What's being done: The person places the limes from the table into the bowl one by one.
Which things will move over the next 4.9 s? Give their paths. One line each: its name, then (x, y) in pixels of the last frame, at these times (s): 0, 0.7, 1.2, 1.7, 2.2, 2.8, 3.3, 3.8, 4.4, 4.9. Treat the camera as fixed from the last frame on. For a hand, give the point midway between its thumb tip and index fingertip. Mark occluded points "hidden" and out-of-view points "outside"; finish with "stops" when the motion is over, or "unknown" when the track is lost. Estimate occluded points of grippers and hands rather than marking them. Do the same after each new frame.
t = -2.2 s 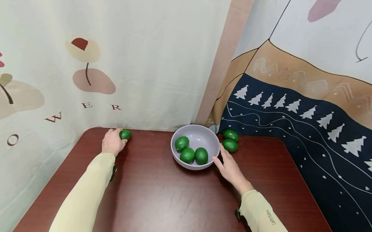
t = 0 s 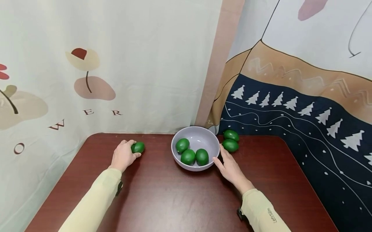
green lime: (138, 148) (145, 148) (149, 148) (152, 147) (154, 145) (156, 142) (159, 139) (161, 138) (165, 137) (170, 136)
left hand: (132, 148) (140, 149) (143, 149) (146, 148) (148, 145) (151, 143) (154, 140) (157, 139) (161, 138) (165, 137)

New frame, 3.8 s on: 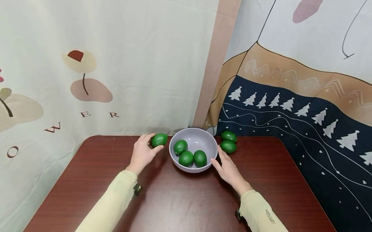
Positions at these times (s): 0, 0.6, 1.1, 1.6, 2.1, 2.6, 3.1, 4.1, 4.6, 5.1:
green lime: (159, 140) (163, 139) (168, 138) (172, 138) (176, 138) (182, 140) (186, 141) (192, 142) (193, 144) (195, 145)
left hand: (155, 141) (158, 140) (162, 139) (167, 138) (171, 139) (176, 140) (181, 142) (187, 142) (188, 143) (190, 145)

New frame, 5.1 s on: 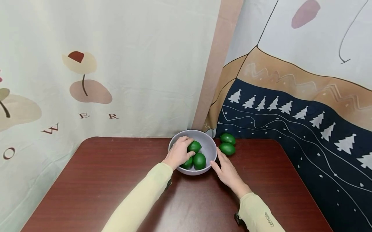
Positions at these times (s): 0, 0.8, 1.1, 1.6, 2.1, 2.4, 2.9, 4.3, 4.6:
left hand: (190, 147) (191, 150) (191, 150) (191, 148) (191, 145) (190, 143) (178, 140) (164, 146) unknown

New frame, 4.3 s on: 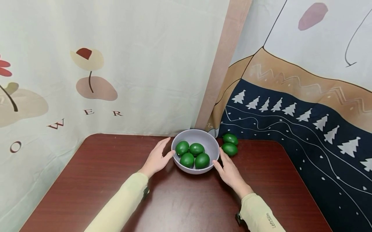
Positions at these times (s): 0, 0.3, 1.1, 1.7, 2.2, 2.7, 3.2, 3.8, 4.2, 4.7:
right hand: (212, 155) (212, 155) (213, 155) (217, 157) (220, 154) (222, 151) (224, 149) stops

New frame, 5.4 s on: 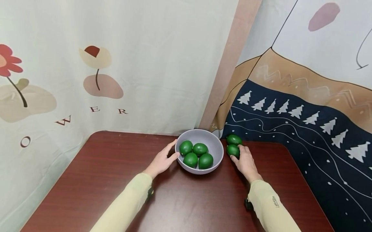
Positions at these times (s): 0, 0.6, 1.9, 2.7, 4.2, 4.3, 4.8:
green lime: (234, 151) (234, 152) (232, 148) (230, 146) (222, 146) (221, 146) (219, 147)
right hand: (230, 151) (231, 152) (228, 148) (225, 146) (218, 146) (217, 146) (214, 146)

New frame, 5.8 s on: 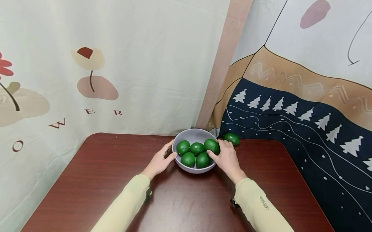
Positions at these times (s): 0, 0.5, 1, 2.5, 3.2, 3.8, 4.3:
right hand: (207, 146) (206, 148) (206, 148) (210, 148) (219, 145) (224, 144) (225, 142)

